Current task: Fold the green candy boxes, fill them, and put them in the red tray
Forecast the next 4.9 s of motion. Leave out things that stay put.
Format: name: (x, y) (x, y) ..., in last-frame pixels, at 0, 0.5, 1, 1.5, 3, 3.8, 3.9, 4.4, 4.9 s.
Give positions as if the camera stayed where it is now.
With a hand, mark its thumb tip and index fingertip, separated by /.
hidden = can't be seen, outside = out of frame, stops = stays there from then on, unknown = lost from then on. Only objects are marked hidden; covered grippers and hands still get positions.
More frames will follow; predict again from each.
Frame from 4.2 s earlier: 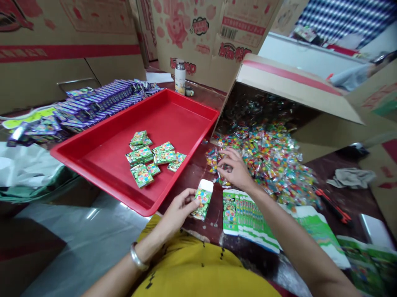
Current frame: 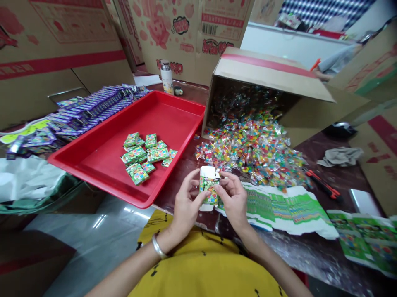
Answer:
small green candy box: (209, 188) (208, 203) (209, 200) (205, 201) (209, 189) (209, 193) (208, 195) (172, 172) (141, 153)
left hand: (209, 191)/(200, 172) (209, 200)/(207, 188) (208, 200)/(207, 182) (204, 196)/(199, 190) (212, 193)/(208, 179) (209, 198)/(208, 175) (210, 198)/(210, 181) (181, 170)/(174, 143) (230, 207)/(225, 179)
right hand: (216, 186)/(219, 176) (214, 188)/(216, 189) (212, 184)/(217, 188) (218, 175)/(210, 170) (212, 186)/(213, 180) (211, 179)/(215, 182) (213, 179)/(214, 187) (226, 187)/(229, 177) (233, 174)/(236, 181)

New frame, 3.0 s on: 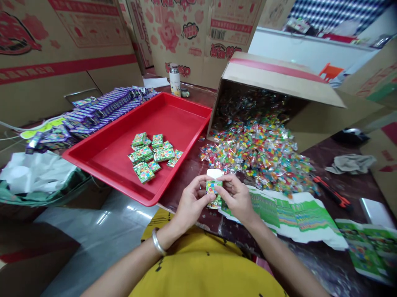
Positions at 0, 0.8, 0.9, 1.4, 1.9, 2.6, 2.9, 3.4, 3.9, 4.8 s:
small green candy box: (214, 191) (214, 194) (213, 196) (179, 172) (149, 152) stops
small green candy box: hidden hidden hidden (231, 199) (232, 193) (218, 187) (218, 187) (216, 196) (216, 199) (209, 213)
left hand: (217, 194)/(213, 181) (214, 199)/(213, 177) (215, 200)/(216, 182) (187, 170)/(182, 144) (234, 209)/(230, 181) (219, 190)/(221, 185) (215, 191)/(207, 170) (213, 192)/(214, 181) (212, 196)/(215, 176) (210, 206)/(210, 198)
right hand: (217, 188)/(218, 182) (216, 181)/(220, 184) (219, 181)/(219, 189) (230, 190)/(233, 180) (238, 177)/(240, 183) (224, 188)/(229, 178) (222, 184)/(226, 172) (221, 184)/(224, 186) (220, 180)/(224, 185) (214, 198)/(214, 203)

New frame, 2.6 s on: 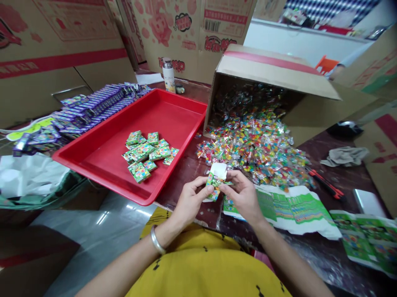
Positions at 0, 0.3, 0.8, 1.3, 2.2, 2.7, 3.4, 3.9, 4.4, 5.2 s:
small green candy box: (214, 184) (214, 184) (212, 193) (212, 196) (206, 209) (204, 204) (209, 206) (202, 206) (203, 207) (209, 181)
left hand: (214, 186)/(217, 181) (211, 188)/(203, 167) (209, 189)/(210, 178) (208, 193)/(210, 173) (206, 203)/(206, 195) (203, 193)/(201, 187) (209, 203)/(209, 197) (209, 202)/(213, 187) (208, 197)/(212, 187) (190, 182)/(202, 177)
right hand: (220, 185)/(225, 175) (218, 180)/(222, 168) (217, 181)/(219, 182) (215, 177)/(220, 181) (210, 195)/(210, 200) (207, 192)/(206, 189) (211, 190)/(209, 188) (214, 194)/(210, 193) (215, 192)/(213, 195) (217, 186)/(219, 185)

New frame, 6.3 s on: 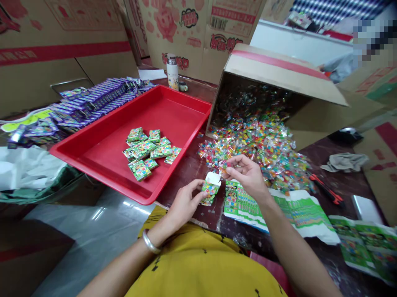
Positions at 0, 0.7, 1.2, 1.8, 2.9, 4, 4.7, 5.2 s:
small green candy box: (210, 191) (208, 185) (211, 195) (213, 197) (150, 150) stops
small green candy box: (231, 199) hidden hidden hidden (234, 192) (215, 187) (212, 200) (210, 201)
left hand: (210, 193)/(211, 187) (208, 189)/(207, 177) (211, 193)/(209, 182) (211, 196)/(214, 176) (233, 211)/(228, 185) (213, 191)/(203, 171) (212, 194)/(207, 181) (211, 195)/(214, 182)
right hand: (226, 170)/(226, 164) (219, 177)/(214, 180) (219, 182)/(222, 179) (218, 180)/(222, 185) (239, 177)/(242, 182) (220, 186)/(223, 175) (217, 187)/(222, 187) (219, 192)/(217, 192)

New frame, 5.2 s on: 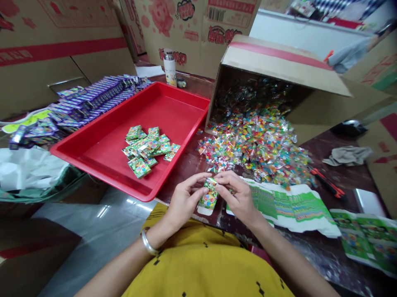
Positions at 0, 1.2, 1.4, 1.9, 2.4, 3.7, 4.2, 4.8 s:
small green candy box: (208, 196) (195, 184) (204, 185) (209, 182) (211, 190) hidden (148, 120) (148, 120)
left hand: (210, 191)/(212, 178) (196, 187)/(194, 181) (202, 190)/(202, 181) (209, 186)/(204, 171) (214, 188)/(205, 174) (178, 147)/(169, 115) (226, 212)/(235, 195) (217, 222)/(230, 204)
right hand: (217, 187)/(215, 187) (221, 162)/(217, 160) (218, 171)/(217, 167) (217, 171)/(208, 171) (216, 177)/(219, 170) (234, 186)/(236, 172) (282, 202)/(303, 192) (237, 198)/(245, 182)

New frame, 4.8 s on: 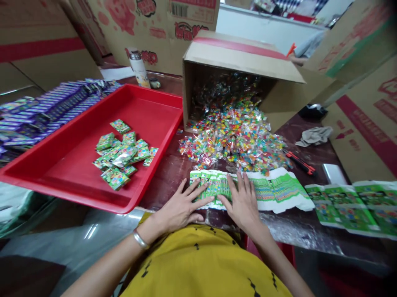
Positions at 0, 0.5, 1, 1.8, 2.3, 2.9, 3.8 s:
small green candy box: (196, 186) (193, 186) (190, 177) (191, 183) (190, 192) (190, 195) (186, 195)
left hand: (203, 218)/(214, 198) (193, 204)/(194, 185) (195, 187)/(192, 168) (188, 183)/(185, 173) (192, 193)/(185, 180) (193, 196)/(187, 171) (189, 193)/(182, 177)
right hand: (221, 191)/(227, 174) (193, 174)/(193, 170) (199, 166)/(196, 167) (196, 179)/(197, 181) (196, 178)/(196, 178) (191, 176)/(198, 180) (189, 172)/(188, 174)

